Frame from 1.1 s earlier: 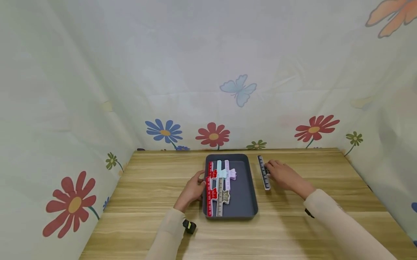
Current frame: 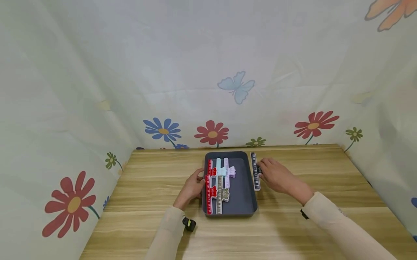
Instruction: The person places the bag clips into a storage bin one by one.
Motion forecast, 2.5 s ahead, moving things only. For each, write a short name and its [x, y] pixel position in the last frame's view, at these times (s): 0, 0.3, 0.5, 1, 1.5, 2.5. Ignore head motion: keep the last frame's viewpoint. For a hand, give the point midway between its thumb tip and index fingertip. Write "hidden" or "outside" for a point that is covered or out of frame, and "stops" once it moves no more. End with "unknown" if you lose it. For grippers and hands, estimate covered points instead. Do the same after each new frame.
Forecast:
black bag clip: [256, 170] [252, 172] [250, 173] [243, 177] [237, 185] [233, 194]
right hand: [253, 168] [249, 169] [247, 169] [241, 173] [234, 181] [230, 189]

